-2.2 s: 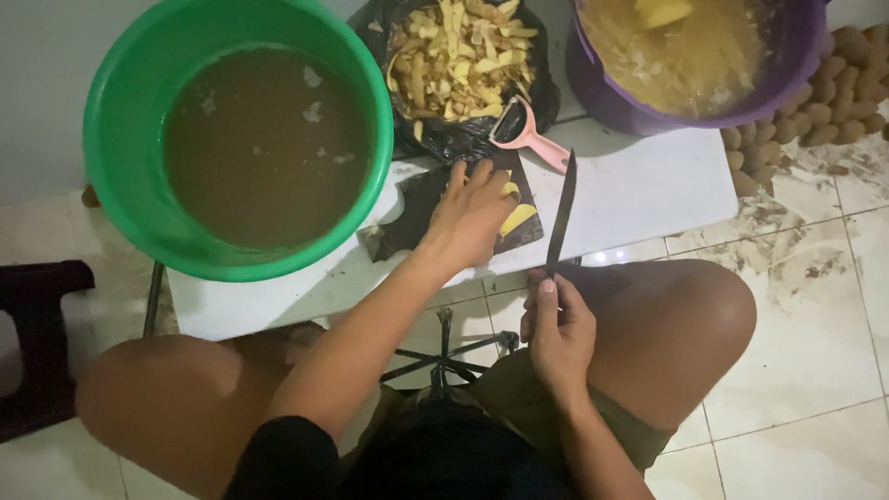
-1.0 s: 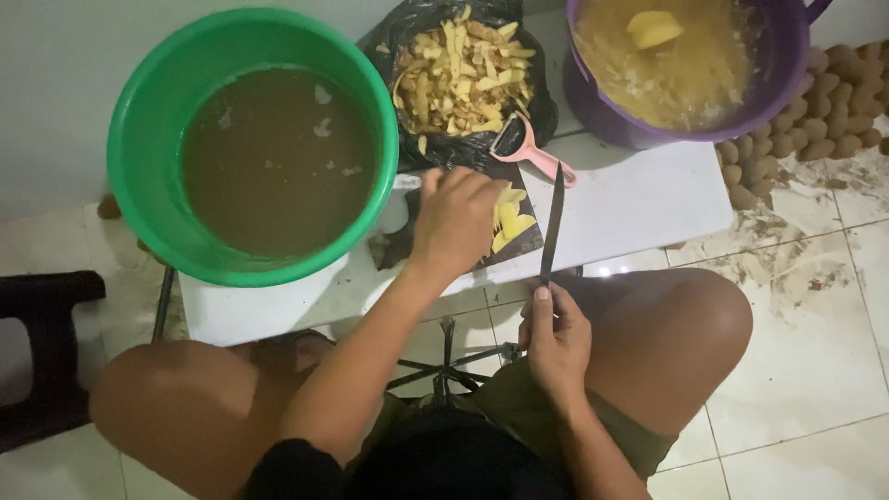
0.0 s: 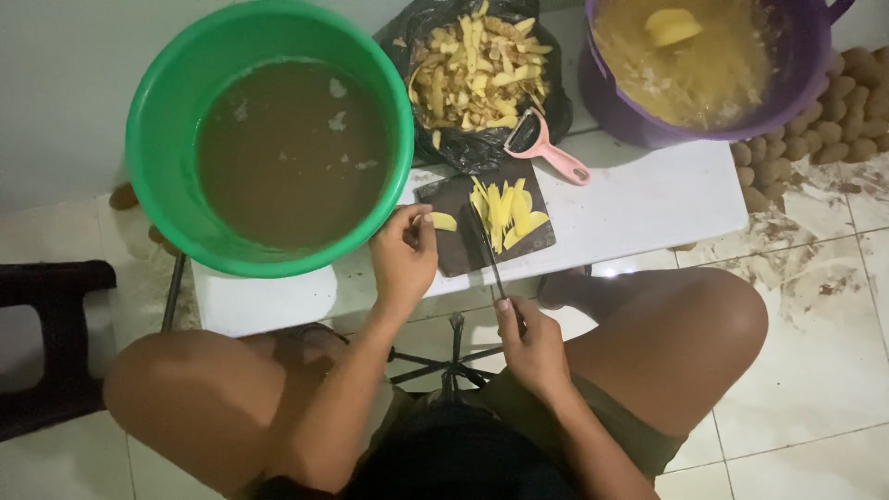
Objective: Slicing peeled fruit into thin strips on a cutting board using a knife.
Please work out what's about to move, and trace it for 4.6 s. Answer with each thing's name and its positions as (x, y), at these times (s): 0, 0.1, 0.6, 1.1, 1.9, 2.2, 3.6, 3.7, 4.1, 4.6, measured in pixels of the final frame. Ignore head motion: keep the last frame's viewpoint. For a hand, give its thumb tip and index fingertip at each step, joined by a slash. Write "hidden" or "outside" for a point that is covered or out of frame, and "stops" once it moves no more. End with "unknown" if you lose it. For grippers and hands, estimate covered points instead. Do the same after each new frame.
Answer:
dark-bladed kitchen knife: (495, 268) (492, 267) (484, 279) (482, 281) (473, 280) (471, 279) (480, 276) (477, 278) (469, 281) (470, 281)
yellow potato slice: (442, 221) (445, 224) (455, 243) (452, 232) stops
left hand: (425, 219)/(431, 211) (429, 224)/(430, 219) (450, 257)/(444, 250) (437, 235)/(439, 235) (444, 242)/(445, 231) stops
right hand: (506, 303)/(501, 309) (504, 305)/(500, 312) (496, 310)/(491, 324) (492, 312)/(486, 322) (482, 308)/(481, 324) (479, 309)/(484, 329) (491, 317)/(493, 334) (486, 315)/(489, 336) (478, 311)/(482, 335) (478, 317)/(485, 339)

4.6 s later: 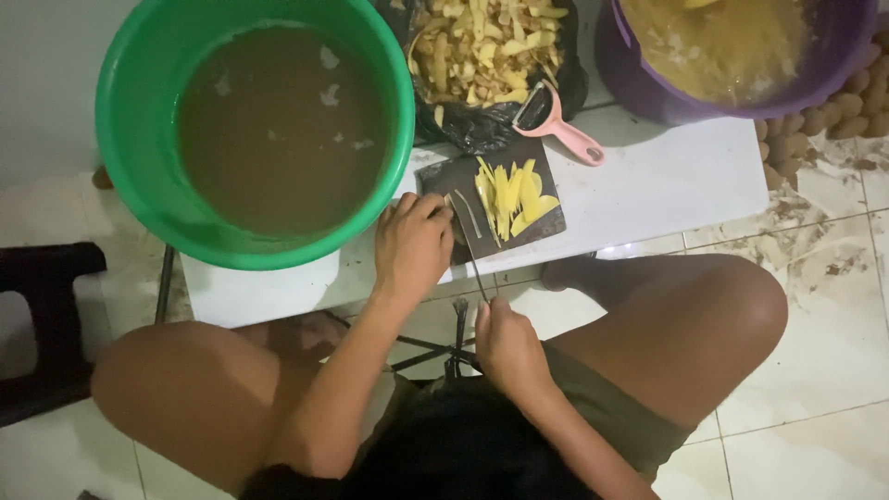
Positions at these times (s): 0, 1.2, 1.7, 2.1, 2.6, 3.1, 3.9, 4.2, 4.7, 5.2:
right hand: (484, 306)/(489, 328) (483, 287)/(487, 310) (482, 300)/(486, 325) (478, 301)/(482, 321) (485, 307)/(490, 327) (489, 292)/(490, 316) (476, 293)/(479, 316) (481, 303)/(483, 325) stops

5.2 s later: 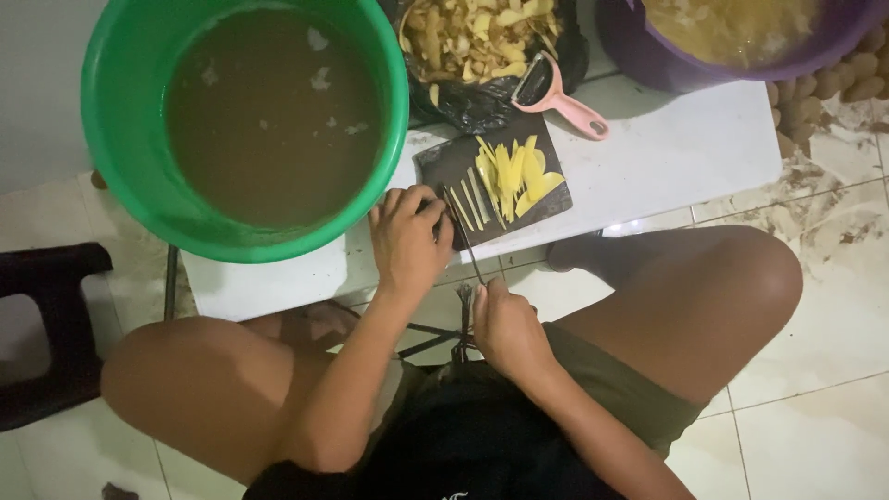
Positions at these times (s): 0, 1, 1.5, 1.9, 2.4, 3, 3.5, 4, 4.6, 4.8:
dark-bladed kitchen knife: (471, 254) (482, 263) (556, 239) (580, 230) (573, 233) (570, 233) (569, 234) (565, 235) (544, 237) (522, 242)
left hand: (444, 213)/(445, 206) (435, 210)/(442, 195) (490, 209)/(493, 195) (541, 206)/(540, 186) (540, 198)/(539, 181) (529, 181)/(529, 162) (519, 177)/(519, 150) (487, 169)/(490, 152) (457, 202)/(455, 186) (451, 215)/(444, 198)
right hand: (482, 290)/(489, 310) (502, 304)/(501, 322) (563, 280)/(535, 299) (581, 278)/(546, 293) (577, 279)/(543, 295) (572, 280)/(540, 295) (573, 279)/(539, 297) (568, 276)/(539, 293) (548, 278)/(531, 287) (532, 284)/(521, 301)

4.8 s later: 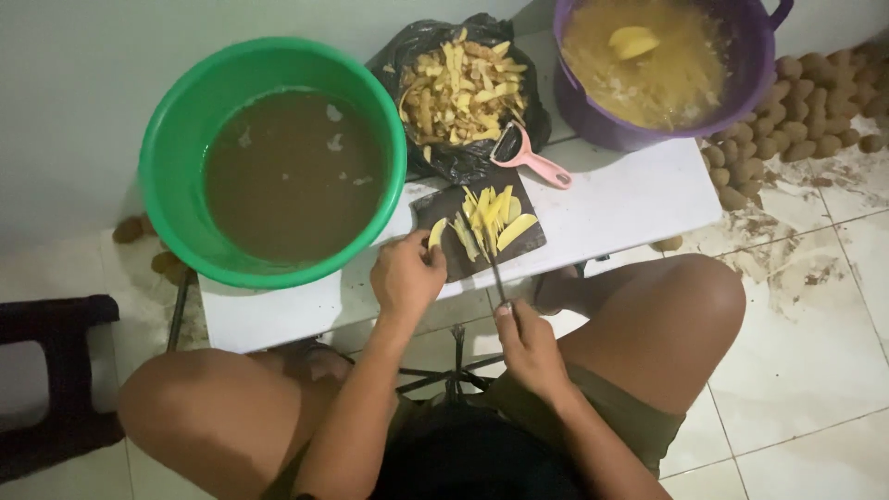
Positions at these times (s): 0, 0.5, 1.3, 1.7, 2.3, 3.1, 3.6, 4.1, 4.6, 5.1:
dark-bladed kitchen knife: (496, 274) (478, 274) (471, 272) (468, 270) (468, 262) (468, 258) (474, 267) (476, 262) (468, 265) (468, 264)
yellow potato slice: (436, 233) (445, 239) stops
left hand: (435, 252)/(429, 240) (440, 255)/(434, 237) (440, 263)/(439, 248) (440, 257)/(441, 244) (439, 248)/(446, 243) (443, 246)/(448, 240) (444, 246)/(448, 240) (441, 244)/(446, 241) (441, 244)/(446, 241) (440, 244)/(445, 233)
right hand: (506, 309)/(499, 328) (490, 309)/(490, 330) (487, 308)/(483, 321) (481, 304)/(483, 317) (476, 293)/(482, 310) (480, 285)/(482, 301) (488, 296)/(491, 309) (487, 290)/(487, 305) (482, 292)/(484, 306) (478, 289)/(482, 303)

